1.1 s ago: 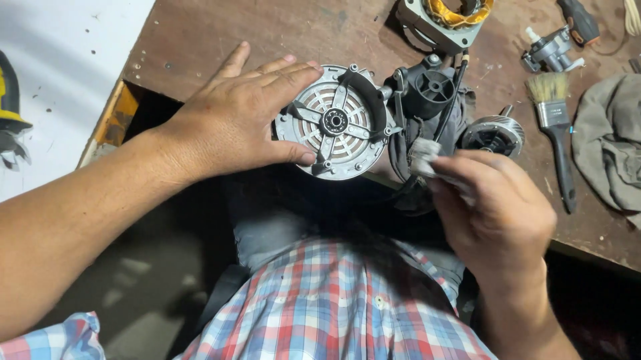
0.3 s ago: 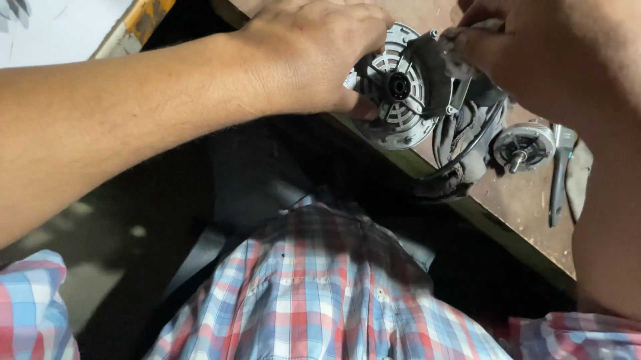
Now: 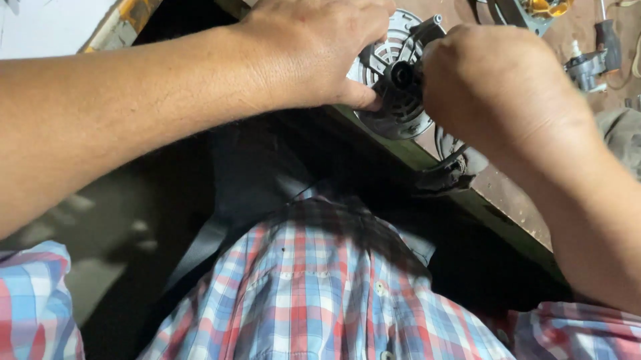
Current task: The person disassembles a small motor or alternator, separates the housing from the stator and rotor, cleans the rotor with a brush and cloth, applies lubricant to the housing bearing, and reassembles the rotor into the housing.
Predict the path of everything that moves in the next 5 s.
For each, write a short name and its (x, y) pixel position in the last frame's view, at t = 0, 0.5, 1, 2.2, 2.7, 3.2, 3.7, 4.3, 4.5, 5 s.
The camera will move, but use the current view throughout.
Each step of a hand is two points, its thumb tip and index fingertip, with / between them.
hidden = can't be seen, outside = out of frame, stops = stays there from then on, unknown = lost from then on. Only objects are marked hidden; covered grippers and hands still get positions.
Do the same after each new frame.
round silver motor housing: (402, 75) (399, 79) (407, 85) (406, 71) (406, 71) (406, 71) (406, 71) (406, 71) (406, 71) (417, 50)
small stained white rag: (437, 52) (398, 60) (496, 11) (592, 155) stops
metal rotor with shaft: (469, 156) (469, 156) (469, 156) (469, 156) (509, 130) (490, 138) (490, 162) (533, 149) (563, 144) (549, 91)
left hand: (374, 107)/(371, 47) (376, 116)/(376, 48) (380, 125)/(391, 37) outside (515, 156)/(496, 151) (502, 153)/(484, 150) (498, 164)/(490, 188) (526, 196)/(503, 199) (491, 176)/(476, 161) (391, 73)/(373, 93)
right hand: (461, 86)/(463, 91) (422, 76)/(433, 67) (510, 33)/outside (578, 163)/(609, 136) (516, 163)/(539, 143) (515, 173)/(548, 148) (556, 163)/(541, 153) (596, 166)/(559, 120) (624, 153)/(576, 96) (553, 119)/(546, 60)

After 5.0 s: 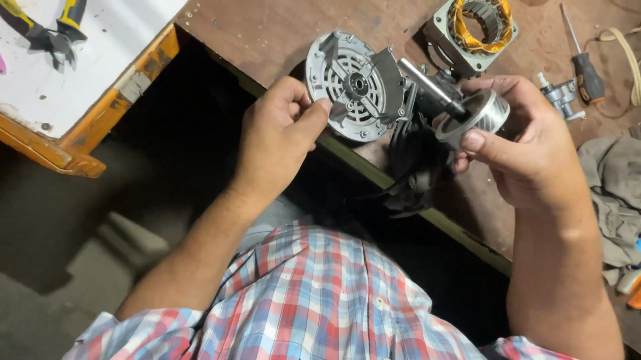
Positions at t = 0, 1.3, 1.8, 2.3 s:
round silver motor housing: (358, 85) (384, 61) stops
metal rotor with shaft: (473, 118) (445, 120) (453, 119) (461, 119)
left hand: (328, 103)/(312, 118) (355, 56)/(364, 28) (360, 74)/(362, 37) (363, 82)/(363, 43)
right hand: (466, 141)/(469, 92) (427, 146)/(455, 74) (426, 148)/(460, 78) (439, 127)/(449, 109)

